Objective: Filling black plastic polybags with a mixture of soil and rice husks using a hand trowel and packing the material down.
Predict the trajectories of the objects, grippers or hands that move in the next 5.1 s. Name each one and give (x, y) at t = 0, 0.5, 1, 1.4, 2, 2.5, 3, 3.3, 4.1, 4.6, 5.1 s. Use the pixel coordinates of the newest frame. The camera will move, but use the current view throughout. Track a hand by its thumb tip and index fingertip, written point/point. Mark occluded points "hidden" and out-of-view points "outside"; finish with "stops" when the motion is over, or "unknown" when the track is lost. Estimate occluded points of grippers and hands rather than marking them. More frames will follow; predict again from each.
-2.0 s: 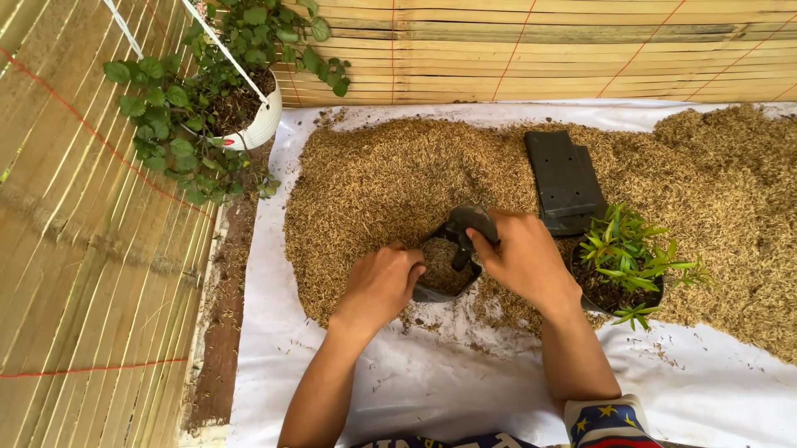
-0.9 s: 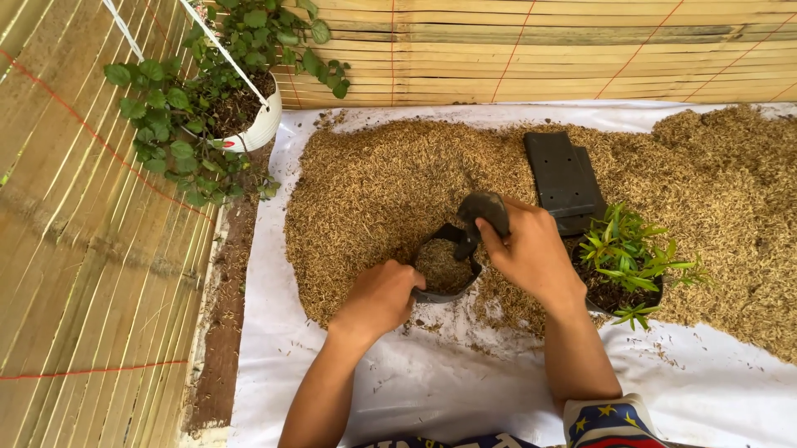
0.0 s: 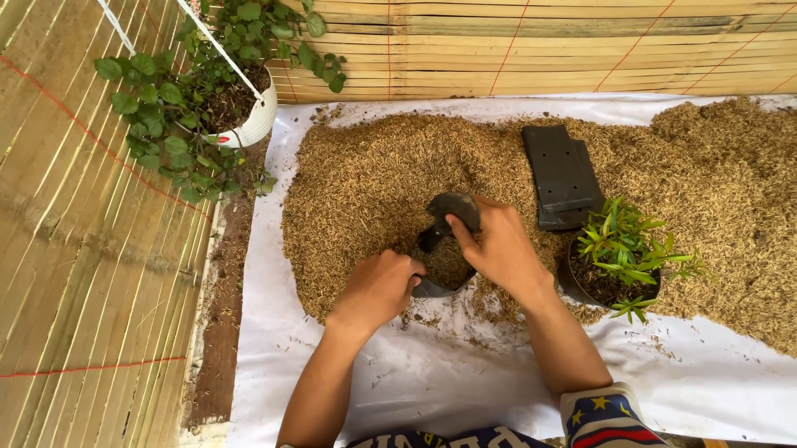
black hand trowel: (450, 215) (447, 215) (450, 216) (471, 227) (455, 224) (441, 224) (462, 208) (436, 230) (471, 230) (436, 228) (460, 217)
right hand: (449, 222)/(445, 226) (446, 220)/(445, 232) (450, 221)/(447, 232) (475, 228)/(480, 242) (460, 230)/(461, 244) (442, 230)/(433, 229) (466, 215)/(461, 218) (438, 235)/(429, 237) (475, 238)/(472, 244) (438, 234)/(432, 241) (455, 223)/(452, 229)

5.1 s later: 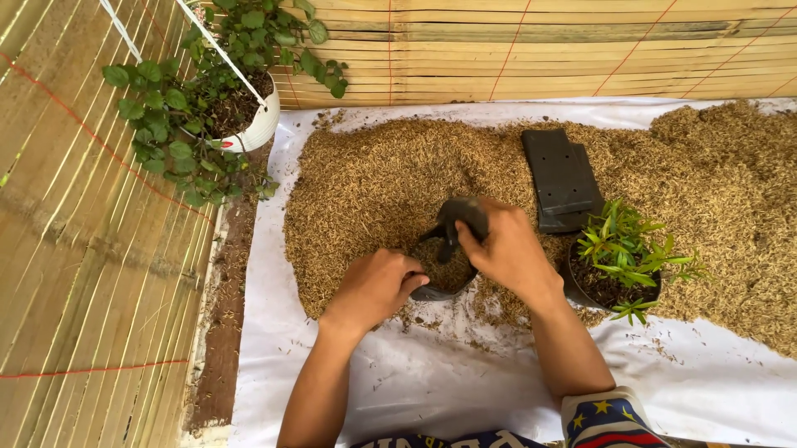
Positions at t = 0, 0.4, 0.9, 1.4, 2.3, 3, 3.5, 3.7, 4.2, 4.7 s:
black hand trowel: (460, 220) (460, 214) (461, 182) (471, 175) (443, 206) (425, 211) (466, 218) (473, 225) (422, 226) (453, 243)
left hand: (416, 284)/(423, 287) (417, 275)/(421, 271) (464, 264)/(456, 263) (440, 283)/(422, 256) (438, 297)/(413, 274) (435, 301)/(416, 272) (428, 296)/(412, 266) (430, 276)/(410, 250) (405, 226)/(414, 211) (441, 253)/(445, 242)
right hand: (455, 226)/(452, 232) (461, 219)/(457, 221) (449, 235)/(446, 217) (503, 205)/(508, 184) (465, 217)/(463, 215) (447, 220)/(441, 221) (512, 219)/(508, 203) (518, 224)/(507, 206) (437, 254)/(424, 234) (454, 248)/(440, 244)

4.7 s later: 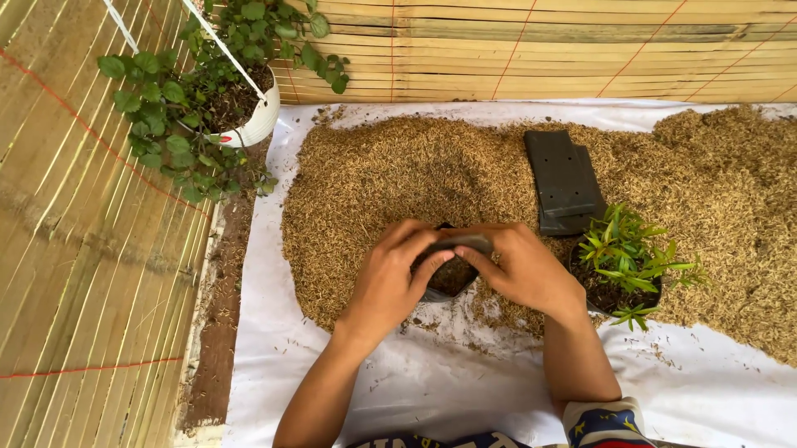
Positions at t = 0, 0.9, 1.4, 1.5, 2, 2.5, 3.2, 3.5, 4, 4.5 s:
black hand trowel: (456, 245) (476, 231) (442, 231) (447, 226) (474, 227) (448, 241) (449, 224) (472, 224) (453, 246) (454, 224)
left hand: (443, 256)/(447, 244) (406, 287)/(418, 270) (406, 283)/(410, 288) (405, 284)/(410, 288) (413, 299)/(418, 296) (413, 296)/(419, 293) (409, 293)/(415, 294) (407, 291)/(418, 279) (403, 288)/(411, 290) (409, 293)/(417, 289)
right hand: (457, 251)/(442, 247) (477, 239)/(482, 258) (448, 235)/(435, 233) (452, 235)/(439, 228) (480, 233)/(483, 255) (453, 247)/(449, 262) (457, 229)/(447, 221) (480, 230)/(474, 237) (456, 254)/(454, 266) (458, 229)/(455, 241)

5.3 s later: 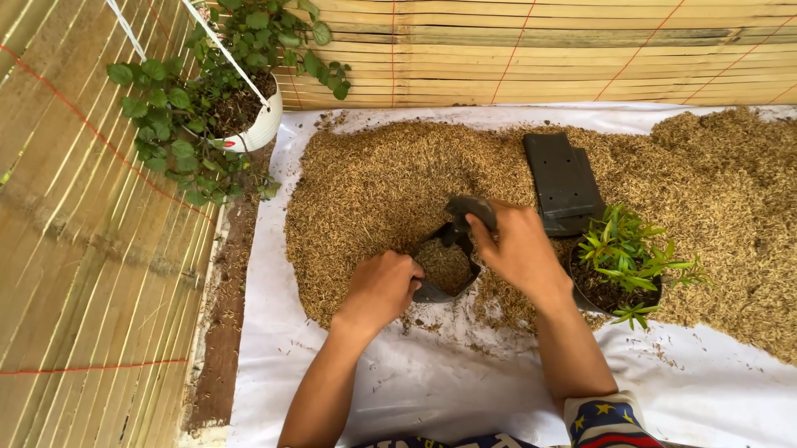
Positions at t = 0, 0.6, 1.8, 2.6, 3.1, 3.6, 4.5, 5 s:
black hand trowel: (468, 214) (459, 241) (437, 232) (462, 215) (440, 233) (466, 218) (461, 219) (469, 181)
left hand: (412, 293)/(417, 292) (419, 296)/(427, 297) (413, 283)/(409, 297) (406, 282)/(417, 282) (393, 286)/(411, 277) (390, 290)/(412, 276) (407, 279)/(411, 271) (441, 256)/(427, 243)
right hand: (473, 224)/(470, 235) (463, 247)/(468, 266) (442, 240)/(437, 248) (467, 224)/(467, 240) (442, 241)/(438, 252) (465, 224)/(459, 228) (466, 227)/(465, 238) (444, 226)/(443, 195)

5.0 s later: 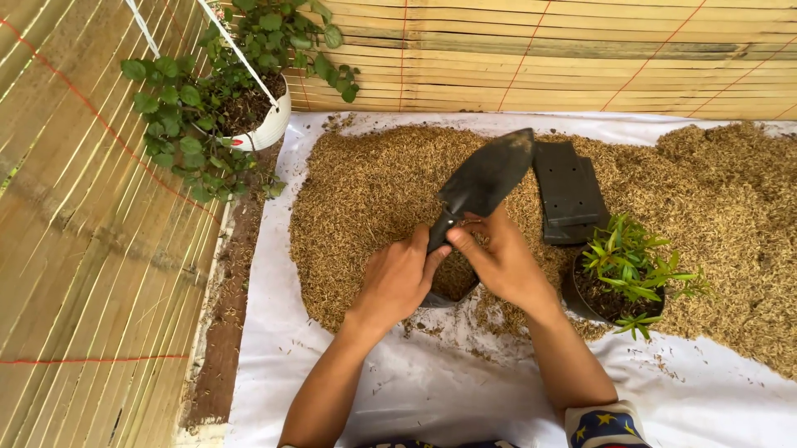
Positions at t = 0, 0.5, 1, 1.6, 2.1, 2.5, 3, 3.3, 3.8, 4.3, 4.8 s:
black hand trowel: (477, 185) (481, 162) (463, 216) (443, 208) (509, 173) (479, 186) (456, 211) (445, 209) (427, 221) (427, 218) (468, 217)
left hand: (447, 259)/(432, 245) (442, 274)/(428, 250) (437, 295)/(420, 269) (435, 301)/(424, 270) (429, 297)/(419, 268) stops
right hand: (451, 229)/(450, 198) (505, 200)/(501, 182) (497, 221)/(492, 225) (470, 211)/(465, 210) (542, 190)/(545, 178) (508, 202)/(509, 193) (481, 221)/(477, 217) (467, 219)/(461, 214) (444, 226)/(435, 226) (439, 220)/(431, 217) (502, 218)/(486, 213)

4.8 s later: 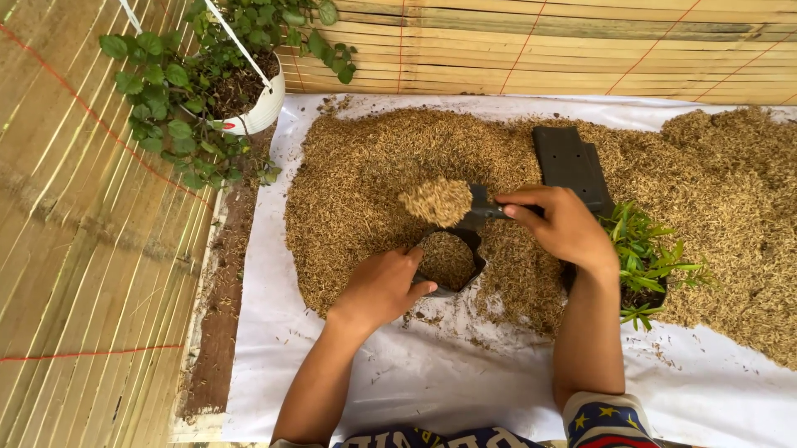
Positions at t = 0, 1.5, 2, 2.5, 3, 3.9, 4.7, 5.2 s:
black hand trowel: (471, 205) (470, 248) (467, 225) (479, 222) (454, 225) (458, 238) (473, 211) (479, 213)
left hand: (428, 291)/(417, 262) (458, 247)/(467, 240) (392, 278)/(421, 263) (407, 278)/(418, 276) (409, 275)/(415, 286) (411, 281)/(419, 282) (407, 278)/(421, 275) (412, 285)/(425, 276)
right hand: (506, 206)/(490, 201) (458, 259)/(448, 254) (465, 232)/(455, 231) (484, 226)/(478, 230) (456, 230)/(444, 226) (458, 239)/(451, 244) (474, 216)/(465, 210) (482, 219)/(471, 210)

